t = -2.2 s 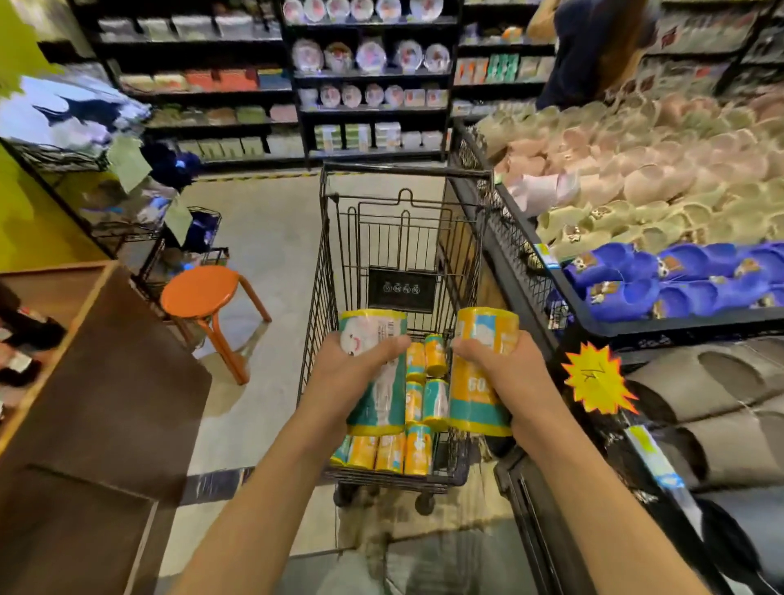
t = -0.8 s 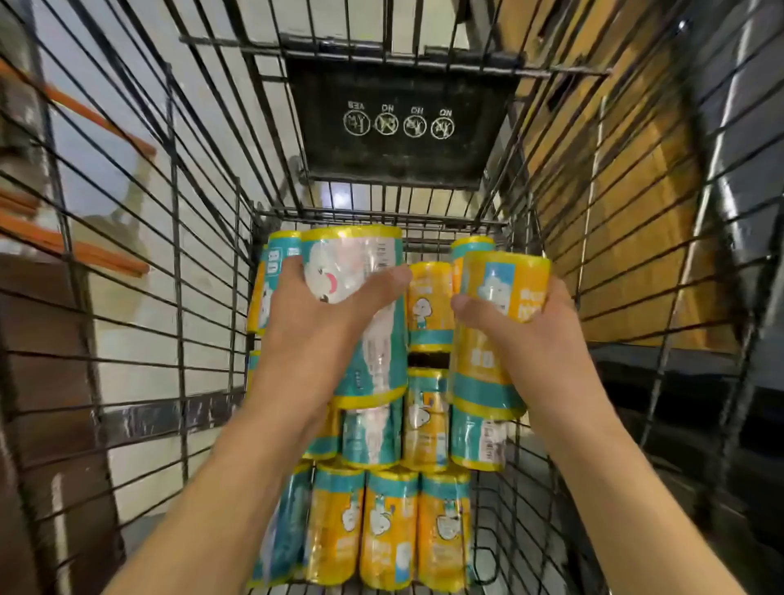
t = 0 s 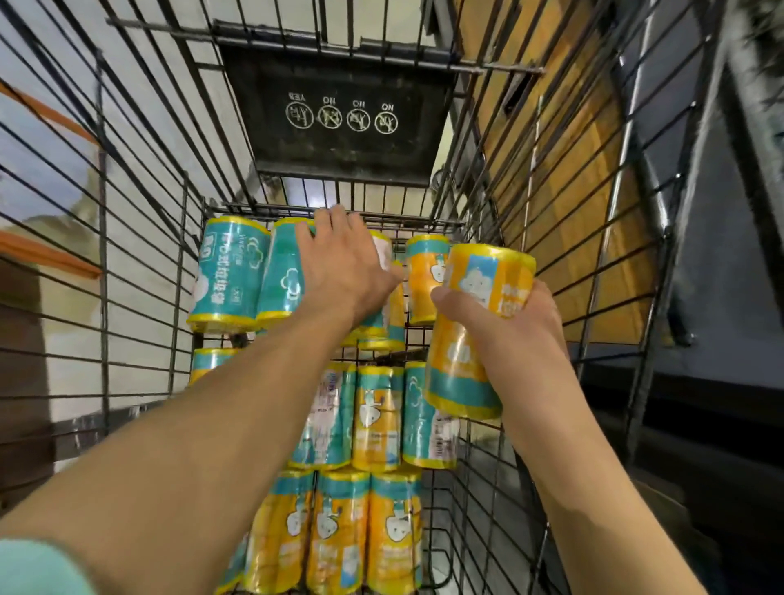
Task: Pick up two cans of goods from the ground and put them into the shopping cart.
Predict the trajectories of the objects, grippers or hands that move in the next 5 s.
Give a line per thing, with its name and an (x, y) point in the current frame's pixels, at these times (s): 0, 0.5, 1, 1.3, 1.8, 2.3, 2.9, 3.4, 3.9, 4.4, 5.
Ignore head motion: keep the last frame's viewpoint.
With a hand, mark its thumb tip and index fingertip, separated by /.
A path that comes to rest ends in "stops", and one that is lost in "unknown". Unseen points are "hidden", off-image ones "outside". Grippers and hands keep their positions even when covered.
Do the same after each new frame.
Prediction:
orange can with teal band: (479, 330) (454, 309) (422, 287) (421, 287) (421, 287) (421, 287) hidden hidden hidden hidden hidden
left hand: (403, 263)/(350, 223) (387, 262)/(348, 231) (351, 284)/(345, 237) (333, 312)/(336, 258) outside/(265, 445) unknown
right hand: (436, 290)/(485, 275) (398, 268)/(472, 267) (421, 270)/(443, 252) (405, 289)/(416, 265) outside/(512, 541) unknown

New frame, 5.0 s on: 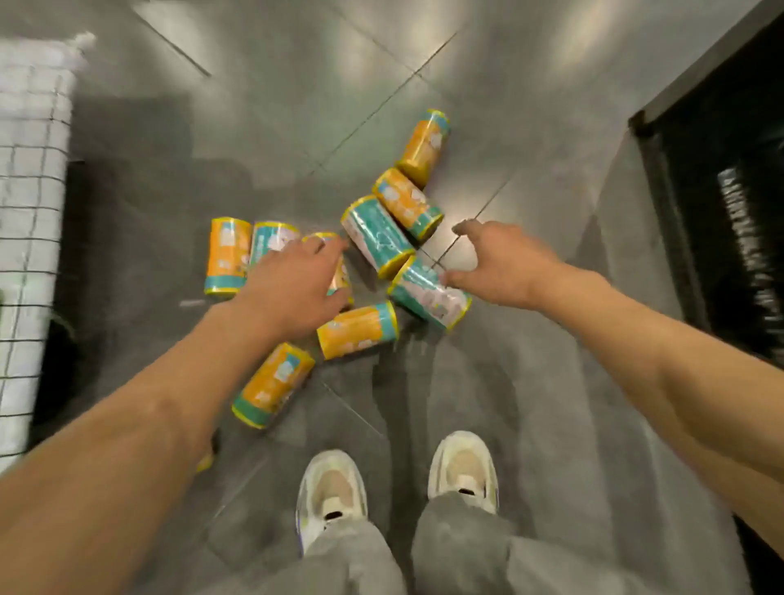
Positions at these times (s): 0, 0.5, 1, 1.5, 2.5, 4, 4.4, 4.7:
orange can with teal band: (358, 330) (358, 330) (358, 330) (368, 327) (320, 259) hidden hidden hidden
teal can with yellow ends: (429, 293) (429, 293) (418, 292) (435, 292) (415, 253) hidden hidden hidden
left hand: (346, 290)/(339, 243) (347, 292)/(347, 259) (363, 306)/(358, 267) (388, 350)/(383, 300) (344, 235)/(316, 215) unknown
right hand: (438, 274)/(456, 230) (421, 303)/(435, 262) (401, 316)/(424, 262) (403, 289)/(441, 262) (394, 247)/(397, 220) unknown

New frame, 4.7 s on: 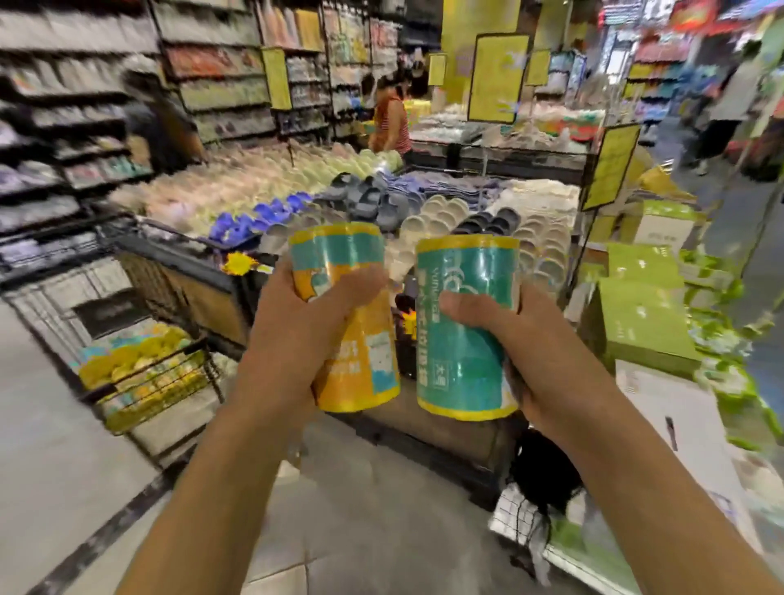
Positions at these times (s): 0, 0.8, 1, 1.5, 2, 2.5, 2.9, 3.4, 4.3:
orange can with teal band: (347, 317) (53, 291) (81, 267) (87, 235) (77, 232) (70, 269) (79, 322) (99, 372) (103, 368)
teal can with yellow ends: (467, 328) (114, 240) (143, 214) (138, 195) (117, 201) (113, 244) (115, 297) (124, 326) (125, 348)
left hand: (400, 281)/(356, 254) (58, 249)/(36, 250) (101, 229)/(68, 234) (94, 202)/(74, 210) (83, 208)/(68, 218) (78, 256)/(62, 268) (88, 311)/(75, 323) (111, 365)/(84, 373) (102, 367)/(84, 369)
right hand: (432, 313)/(442, 279) (121, 250)/(136, 239) (141, 222)/(148, 220) (137, 206)/(139, 206) (114, 215)/(126, 215) (104, 251)/(115, 254) (101, 303)/(119, 306) (118, 331)/(132, 333) (112, 352)/(137, 350)

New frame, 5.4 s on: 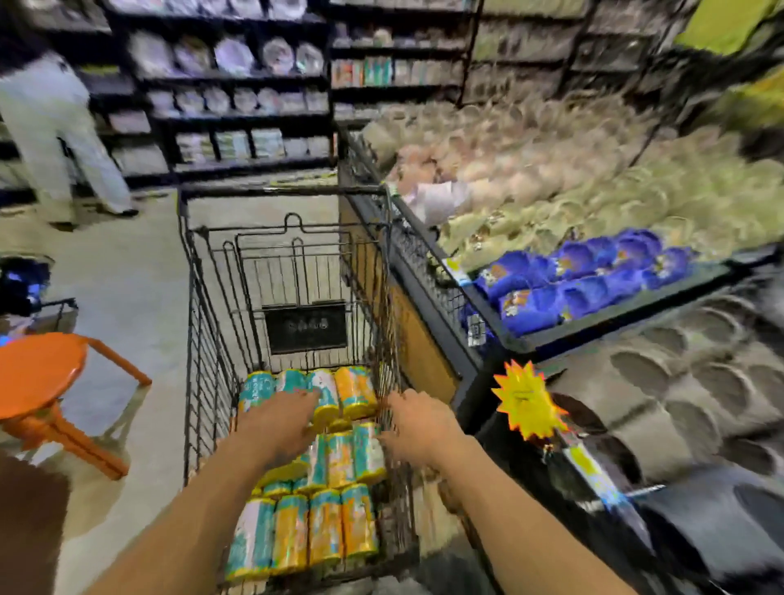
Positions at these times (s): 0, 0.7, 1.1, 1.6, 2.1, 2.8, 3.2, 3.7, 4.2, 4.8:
left hand: (312, 426)/(314, 391) outside unknown
right hand: (381, 431)/(393, 406) outside unknown

